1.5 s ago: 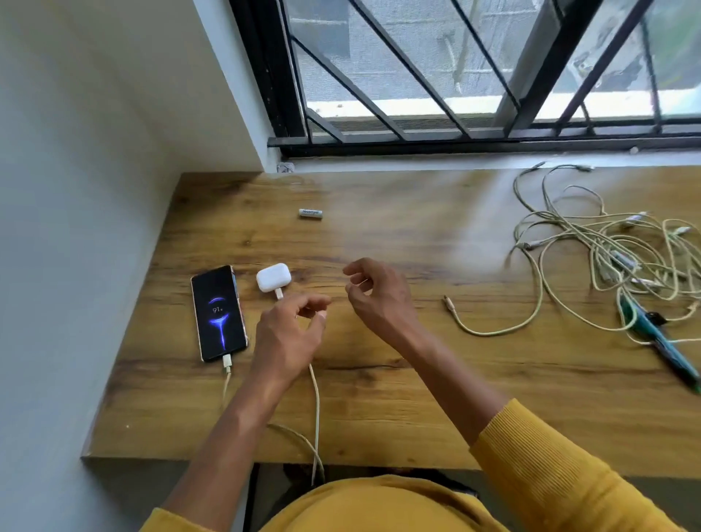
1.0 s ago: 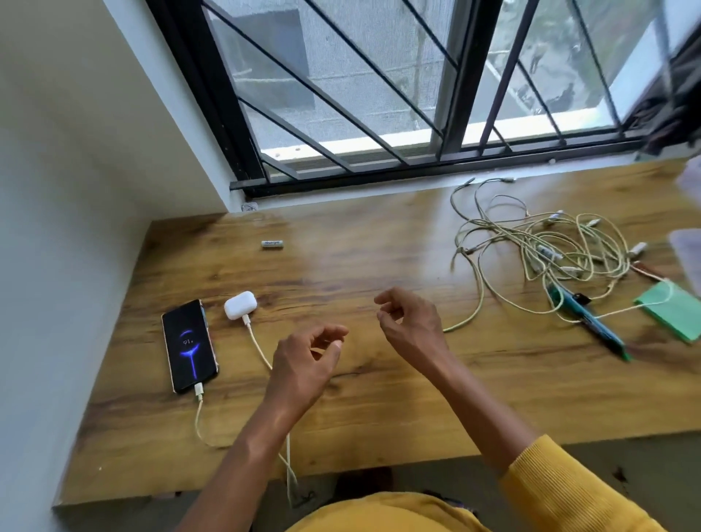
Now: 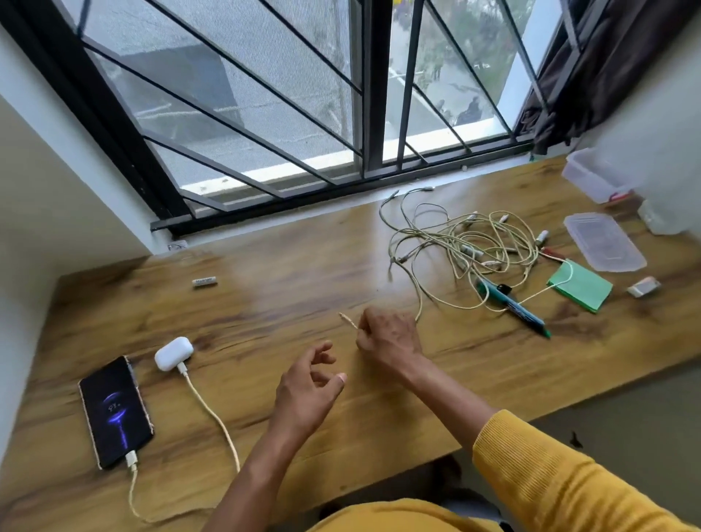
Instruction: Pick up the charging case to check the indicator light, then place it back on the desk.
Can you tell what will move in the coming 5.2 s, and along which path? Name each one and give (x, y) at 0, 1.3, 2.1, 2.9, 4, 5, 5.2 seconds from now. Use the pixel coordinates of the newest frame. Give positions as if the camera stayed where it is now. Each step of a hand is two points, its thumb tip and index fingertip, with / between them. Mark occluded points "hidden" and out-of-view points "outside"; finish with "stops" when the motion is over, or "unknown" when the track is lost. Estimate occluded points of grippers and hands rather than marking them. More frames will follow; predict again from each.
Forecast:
beige braided charging cable: (418, 298) (456, 211) (424, 226) (427, 223) (429, 199) (438, 192) (440, 191)
tangle of cream cables: (473, 248) (473, 248) (483, 255) (469, 279) (452, 261) (486, 235) (505, 225)
left hand: (344, 372)/(334, 340) (411, 236)/(406, 256) (405, 241)/(402, 261) (394, 239)/(400, 243) (415, 199)/(414, 214) (405, 203)/(409, 208) (409, 198)/(414, 201)
right hand: (360, 328)/(363, 324) (454, 243)/(467, 278) (411, 249)/(424, 252) (437, 171)/(445, 199) (430, 192)/(431, 215) (454, 161)/(459, 184) (455, 176)/(468, 195)

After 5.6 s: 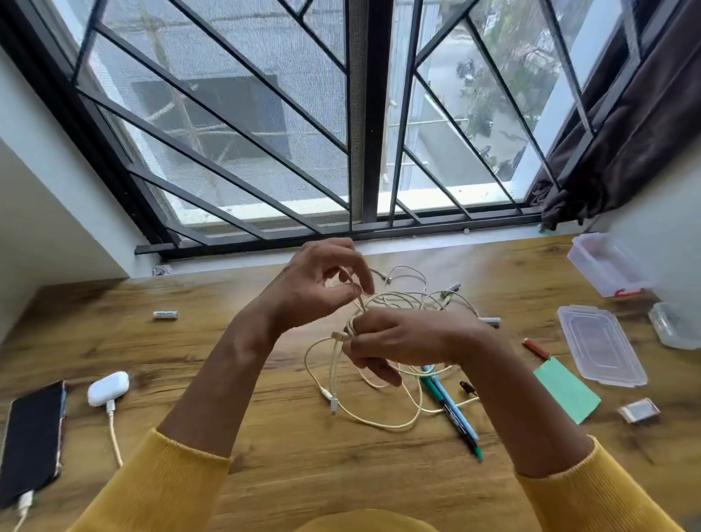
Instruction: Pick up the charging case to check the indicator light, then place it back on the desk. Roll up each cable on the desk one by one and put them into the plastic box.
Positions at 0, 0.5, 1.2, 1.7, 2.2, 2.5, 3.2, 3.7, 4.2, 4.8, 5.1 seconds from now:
beige braided charging cable: (355, 314) (379, 273) (347, 275) (330, 241) (347, 346) (373, 313) (349, 326) (352, 293) (391, 246) (345, 319) (354, 296)
left hand: (357, 291)/(371, 291) (344, 330)/(349, 328) (342, 225)/(344, 213) (325, 182)/(317, 149) (290, 316)/(319, 304) (309, 382)/(355, 326) (350, 294)/(331, 335) (335, 292)/(348, 292) (346, 298)/(358, 322) (337, 287)/(332, 302) (335, 283)/(349, 280)
right hand: (347, 340)/(367, 361) (446, 209)/(452, 234) (394, 256)/(382, 256) (379, 252)/(373, 252) (405, 262)/(376, 253) (406, 243)/(375, 237) (379, 294)/(378, 317) (347, 316)/(361, 330) (401, 261)/(380, 237) (335, 352)/(367, 365) (334, 344)/(355, 331)

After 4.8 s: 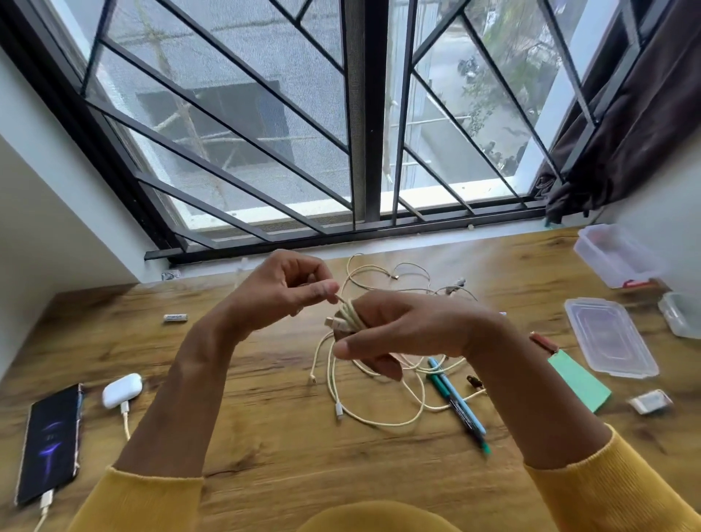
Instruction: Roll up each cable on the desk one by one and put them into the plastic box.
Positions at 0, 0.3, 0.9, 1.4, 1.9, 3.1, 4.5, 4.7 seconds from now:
beige braided charging cable: (348, 314) (357, 292) (390, 244) (357, 282) (342, 303) (351, 322) (347, 315) (345, 313)
left hand: (340, 283)/(335, 298) (338, 279)/(352, 276) (348, 321)/(358, 313) (332, 294)/(338, 286) (308, 288)/(318, 282) (338, 302)/(351, 285) (325, 286)/(335, 280) (326, 283)/(336, 278)
right hand: (339, 346)/(371, 359) (339, 339)/(359, 326) (392, 251)/(377, 235) (341, 296)/(354, 322) (331, 319)/(357, 343) (354, 260)/(320, 330) (326, 270)/(331, 320) (326, 267)/(325, 310)

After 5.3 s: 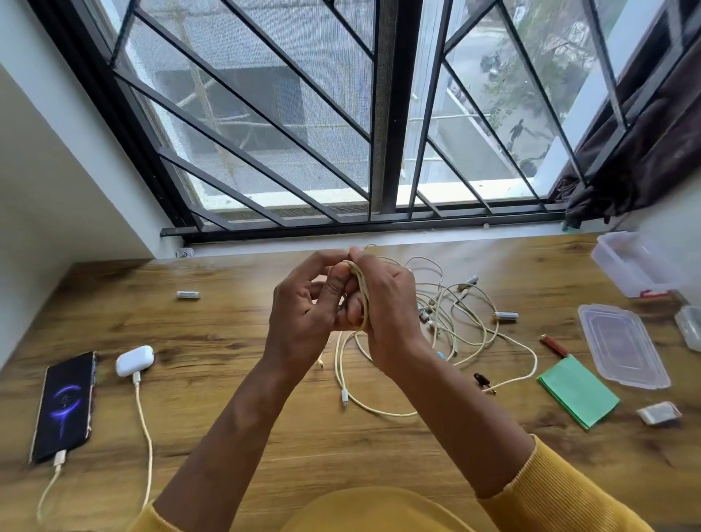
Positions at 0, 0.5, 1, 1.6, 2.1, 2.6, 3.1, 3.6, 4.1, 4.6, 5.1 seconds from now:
beige braided charging cable: (359, 292) (361, 298) (356, 298) (333, 289) (332, 288) (337, 276) (330, 278) (336, 284) (333, 291) (330, 297) (317, 298)
left hand: (347, 265)/(357, 259) (349, 267)/(356, 266) (339, 266)/(343, 283) (312, 248)/(315, 273) (309, 245)/(322, 266) (306, 227)/(331, 246) (306, 232)/(317, 258) (306, 236)/(327, 266) (303, 246)/(337, 277) (301, 256)/(322, 287) (283, 262)/(302, 296)
right hand: (354, 249)/(346, 286) (351, 250)/(346, 269) (357, 251)/(351, 277) (342, 273)/(345, 272) (347, 269)/(353, 277) (334, 280)/(331, 270) (344, 272)/(328, 274) (335, 285)/(349, 261) (340, 274)/(326, 260) (336, 275)/(336, 266) (329, 297)/(330, 290)

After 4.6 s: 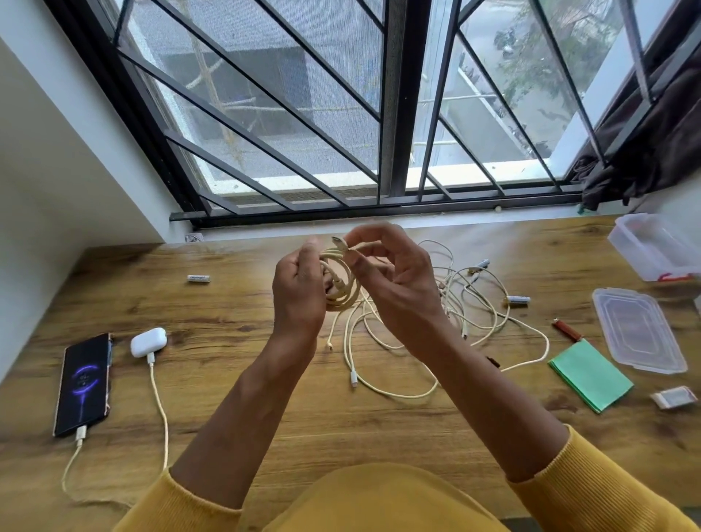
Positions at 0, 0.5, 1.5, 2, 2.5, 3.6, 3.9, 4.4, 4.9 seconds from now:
beige braided charging cable: (340, 277) (327, 279) (338, 280) (350, 284) (345, 290) (352, 282) (359, 281) (360, 285) (359, 287)
left hand: (310, 237)/(331, 268) (292, 243)/(312, 278) (313, 236)/(332, 271) (327, 240)/(341, 283) (319, 245)/(330, 284) (322, 243)/(347, 283) (350, 283)/(363, 276) (358, 269)/(360, 277) (360, 272)/(360, 263)
right hand: (346, 255)/(346, 246) (339, 278)/(340, 270) (350, 288)/(343, 282) (351, 284)/(342, 276) (358, 280)/(353, 261) (373, 258)/(373, 256) (380, 252)/(382, 248) (375, 260)/(380, 253) (377, 266)/(380, 258)

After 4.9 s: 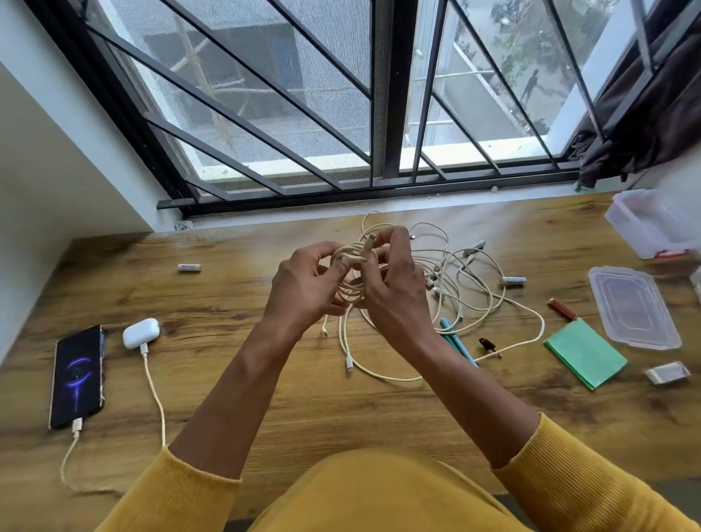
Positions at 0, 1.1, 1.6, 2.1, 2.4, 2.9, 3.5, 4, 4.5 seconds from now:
beige braided charging cable: (350, 272) (351, 269) (339, 270) (347, 270) (349, 261) (346, 258) (350, 257) (355, 259) (352, 267)
left hand: (352, 257)/(352, 248) (350, 241)/(349, 227) (311, 223)/(313, 232) (344, 241)/(337, 242) (349, 252)/(342, 237) (339, 242)/(322, 221) (345, 263)/(345, 231) (348, 240)/(346, 233) (350, 240)/(333, 235)
right hand: (368, 250)/(372, 241) (362, 245)/(367, 238) (357, 259)/(356, 251) (366, 247)/(366, 239) (367, 242)/(368, 234) (364, 242)/(360, 228) (364, 243)/(367, 235) (368, 241)/(373, 239) (361, 249)/(362, 240)

